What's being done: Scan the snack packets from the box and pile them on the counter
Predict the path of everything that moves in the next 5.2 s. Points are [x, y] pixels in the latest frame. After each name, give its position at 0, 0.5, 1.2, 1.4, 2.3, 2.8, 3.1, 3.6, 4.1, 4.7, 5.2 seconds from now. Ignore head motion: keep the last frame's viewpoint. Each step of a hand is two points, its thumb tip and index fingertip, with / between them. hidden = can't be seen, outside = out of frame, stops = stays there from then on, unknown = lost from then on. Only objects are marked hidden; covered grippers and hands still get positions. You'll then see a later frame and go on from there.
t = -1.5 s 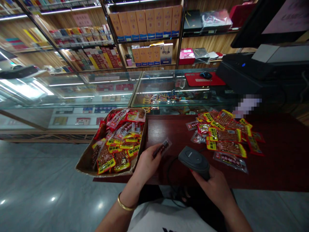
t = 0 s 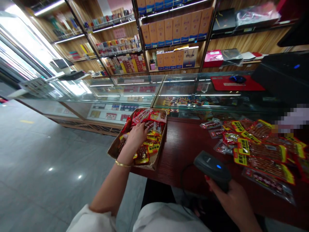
black barcode scanner: [212, 168] [218, 169] [217, 172] [217, 175] [216, 175] [239, 181] [257, 189] [222, 169] [218, 168] [221, 169] [216, 172]
small clear snack packet: [146, 127] [146, 132] [180, 144] [180, 144] [180, 142] [210, 139] [260, 126] [246, 126] stops
yellow-edged spicy strip packet: hidden hidden hidden hidden hidden hidden hidden hidden [138, 139] [140, 141] [176, 142]
left hand: [147, 130]/[146, 125] [145, 137]/[143, 133] [173, 142]/[178, 139] [174, 142]/[180, 140] [175, 141]/[178, 138] [211, 140]/[209, 134] [262, 128]/[264, 124] [163, 141]/[164, 136] [147, 140]/[143, 146] [130, 138]/[134, 134] [166, 139]/[167, 137]
right hand: [208, 179]/[209, 182] [212, 180]/[214, 185] [213, 182]/[211, 181] [213, 184]/[210, 182] [214, 185]/[210, 182] [234, 189]/[231, 190] [247, 196]/[246, 198] [216, 180]/[219, 184] [211, 177]/[212, 182] [213, 178]/[215, 184] [210, 182]/[209, 184]

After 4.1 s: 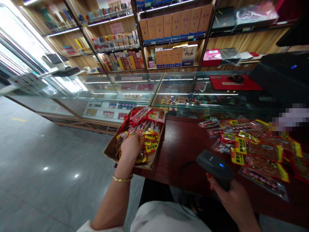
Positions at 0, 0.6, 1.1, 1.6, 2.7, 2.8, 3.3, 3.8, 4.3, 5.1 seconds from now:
black barcode scanner: [215, 167] [218, 168] [213, 172] [215, 173] [242, 184] [236, 182] [207, 165] [212, 167] [218, 166] [225, 169]
yellow-edged spicy strip packet: [135, 139] [137, 141] [174, 141] [175, 138] [243, 135] [250, 135] stops
yellow-edged spicy strip packet: hidden hidden hidden hidden hidden hidden hidden [145, 138] [146, 136] [184, 143]
left hand: [144, 140]/[140, 145] [126, 138]/[130, 134] [163, 138]/[164, 137] [167, 138]/[168, 134] unknown
right hand: [208, 176]/[209, 181] [210, 177]/[212, 183] [207, 181]/[206, 183] [210, 182]/[209, 187] [233, 191]/[231, 192] [229, 190]/[228, 192] [201, 174]/[202, 177] [206, 177]/[206, 180] [210, 177]/[211, 181] [216, 179]/[217, 182]

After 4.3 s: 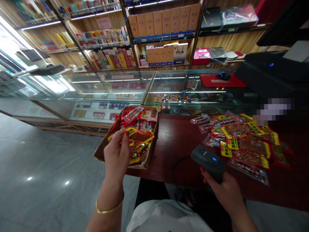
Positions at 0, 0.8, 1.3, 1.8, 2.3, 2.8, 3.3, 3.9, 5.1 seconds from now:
black barcode scanner: [209, 160] [215, 163] [216, 163] [216, 163] [215, 161] [215, 159] [216, 160] [229, 164] [208, 159]
yellow-edged spicy strip packet: [138, 135] [178, 140] [179, 145] [175, 142] [176, 137] [177, 139] [177, 139] [191, 134] [229, 128]
left hand: [126, 134]/[129, 131] [167, 139]/[169, 138] [174, 147]/[172, 143] [174, 146]/[173, 140] [173, 139]/[171, 137] [171, 137]/[172, 137] [171, 137]/[171, 137] [183, 132]/[184, 132] [133, 135]/[133, 131]
right hand: [202, 171]/[204, 175] [208, 172]/[209, 176] [209, 173]/[210, 176] [209, 173]/[210, 175] [209, 169]/[210, 172] [209, 167]/[210, 173] [210, 167]/[210, 172] [222, 171]/[220, 175] [202, 169]/[204, 175]

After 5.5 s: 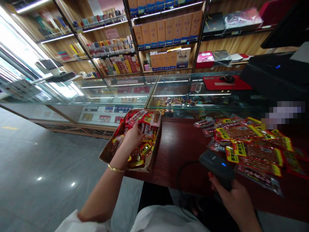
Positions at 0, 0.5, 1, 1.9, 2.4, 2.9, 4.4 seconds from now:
black barcode scanner: [217, 166] [218, 166] [224, 167] [226, 168] [235, 170] [239, 175] [223, 168]
small clear snack packet: [146, 129] [139, 135] [189, 146] [185, 144] [198, 138] [211, 133] hidden
left hand: [144, 135]/[141, 126] [137, 138]/[136, 136] [189, 150]/[184, 149] [182, 146]/[180, 143] [195, 138]/[192, 136] [216, 136]/[213, 129] [190, 148]/[189, 143]
right hand: [210, 176]/[213, 182] [211, 176]/[212, 180] [218, 175]/[218, 178] [220, 175]/[222, 180] [228, 177]/[227, 179] [231, 184]/[233, 190] [217, 177]/[217, 178]

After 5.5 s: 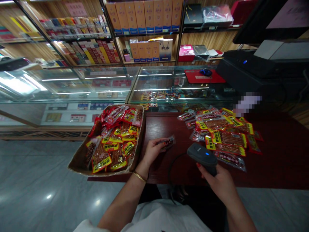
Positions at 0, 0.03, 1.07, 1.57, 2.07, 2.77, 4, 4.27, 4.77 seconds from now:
black barcode scanner: [203, 157] [203, 157] [214, 160] [212, 162] [190, 157] [196, 158] [196, 160] [196, 159] [209, 161]
small clear snack packet: [167, 143] [167, 143] [190, 128] [218, 126] stops
yellow-edged spicy strip packet: hidden hidden hidden hidden [121, 134] [127, 138] [165, 137] [165, 137] [187, 130]
left hand: [168, 143]/[168, 139] [168, 143]/[168, 139] [194, 128]/[194, 123] [181, 139]/[184, 133] [125, 140]/[125, 130] [118, 139]/[123, 136] [159, 138]/[161, 137] [160, 139]/[162, 137] [180, 131]/[182, 129]
right hand: [199, 166]/[200, 168] [199, 166]/[200, 168] [210, 169]/[208, 170] [206, 171]/[206, 172] [186, 167]/[188, 168] [192, 169]/[194, 172] [193, 169]/[196, 177] [192, 168]/[195, 175] [206, 169]/[203, 170]

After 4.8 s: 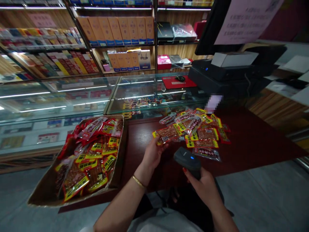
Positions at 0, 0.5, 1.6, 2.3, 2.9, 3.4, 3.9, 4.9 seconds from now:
black barcode scanner: [188, 160] [205, 162] [178, 161] [185, 161] [186, 164] [180, 169] [181, 168] [204, 177]
yellow-edged spicy strip packet: [167, 134] [191, 113] [188, 114] stops
yellow-edged spicy strip packet: hidden hidden [102, 147] [98, 154] [152, 142] [149, 143] [150, 143] [206, 162]
left hand: [160, 136]/[163, 134] [193, 113]/[191, 114] [111, 158]/[110, 143] [89, 162]/[95, 153] [143, 147]/[145, 144] [141, 149]/[142, 146] [141, 148]/[143, 146] [199, 165]/[202, 156]
right hand: [186, 169]/[185, 170] [199, 172]/[200, 176] [173, 173]/[176, 174] [180, 172]/[183, 175] [182, 174]/[183, 176] [176, 179]/[177, 181] [178, 178]/[179, 182] [196, 185]/[198, 192]

